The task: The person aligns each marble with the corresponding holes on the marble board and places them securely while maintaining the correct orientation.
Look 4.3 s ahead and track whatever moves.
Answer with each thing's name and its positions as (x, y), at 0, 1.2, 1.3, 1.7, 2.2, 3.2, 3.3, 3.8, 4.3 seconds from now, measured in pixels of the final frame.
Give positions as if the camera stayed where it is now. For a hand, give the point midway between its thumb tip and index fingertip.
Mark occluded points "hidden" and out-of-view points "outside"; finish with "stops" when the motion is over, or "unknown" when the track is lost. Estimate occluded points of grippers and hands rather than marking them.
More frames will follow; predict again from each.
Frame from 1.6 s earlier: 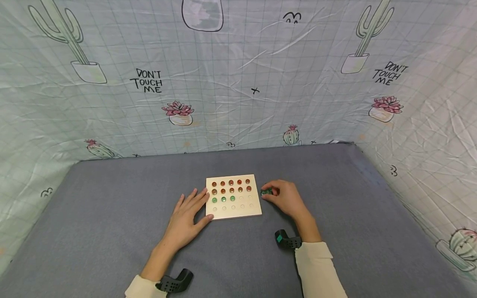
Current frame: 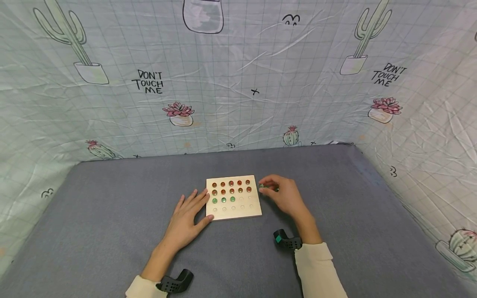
green glass marble: (262, 186) (247, 196) (245, 197) (243, 198) stops
right hand: (258, 188) (243, 198) (242, 200) (240, 200) (238, 200) (239, 199) (240, 199) (241, 198) (254, 190)

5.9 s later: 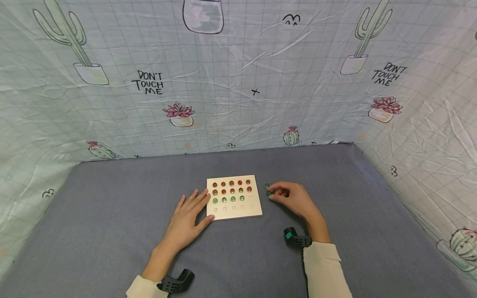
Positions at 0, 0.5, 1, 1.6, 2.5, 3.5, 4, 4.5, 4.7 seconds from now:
green glass marble: (268, 194) (268, 194) (268, 194) (270, 196) (270, 196) (259, 195) (253, 197) stops
right hand: (267, 194) (266, 195) (266, 196) (268, 198) (267, 198) (257, 197) (251, 200) stops

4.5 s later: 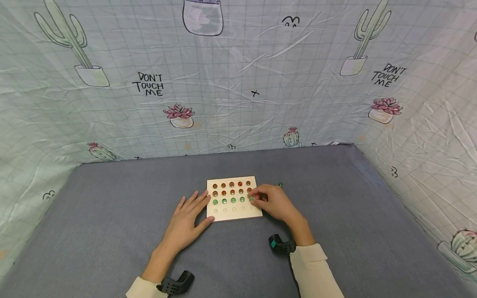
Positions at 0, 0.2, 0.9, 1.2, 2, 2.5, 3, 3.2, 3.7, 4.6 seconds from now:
right hand: (249, 201) (249, 200) (249, 198) (255, 193) (273, 188) (281, 189) (278, 191) (278, 191) stops

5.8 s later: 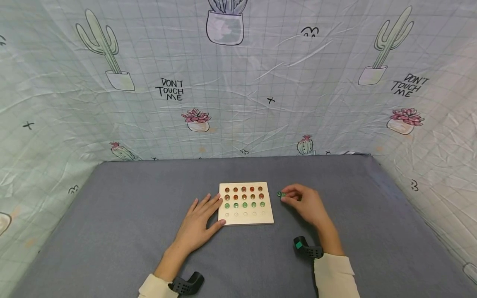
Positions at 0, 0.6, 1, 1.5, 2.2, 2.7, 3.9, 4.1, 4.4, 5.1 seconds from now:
green glass marble: (283, 195) (266, 196) (255, 200) (241, 207) (230, 214) stops
right hand: (281, 197) (263, 198) (252, 204) (238, 210) (226, 216) (225, 216) (226, 216) (228, 214) (237, 207) (266, 193)

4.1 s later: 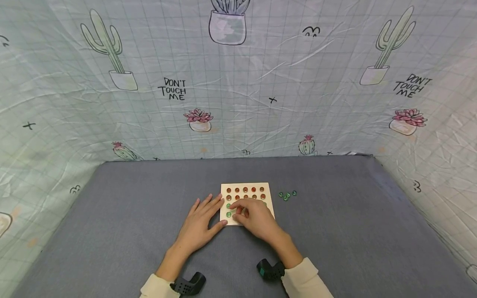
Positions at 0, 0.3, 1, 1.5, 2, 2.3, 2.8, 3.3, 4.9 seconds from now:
right hand: (230, 213) (238, 207) (268, 192) (284, 188) (295, 189) (299, 192) (295, 194) (293, 195) (286, 189)

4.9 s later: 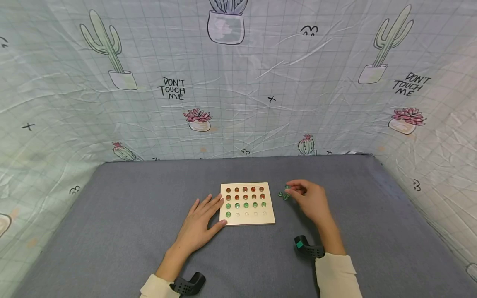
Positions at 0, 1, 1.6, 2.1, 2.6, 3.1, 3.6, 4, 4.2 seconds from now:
green glass marble: (287, 187) (267, 192) (254, 198) (245, 204) (240, 210) (237, 213) stops
right hand: (285, 189) (264, 195) (251, 201) (242, 207) (237, 213) stops

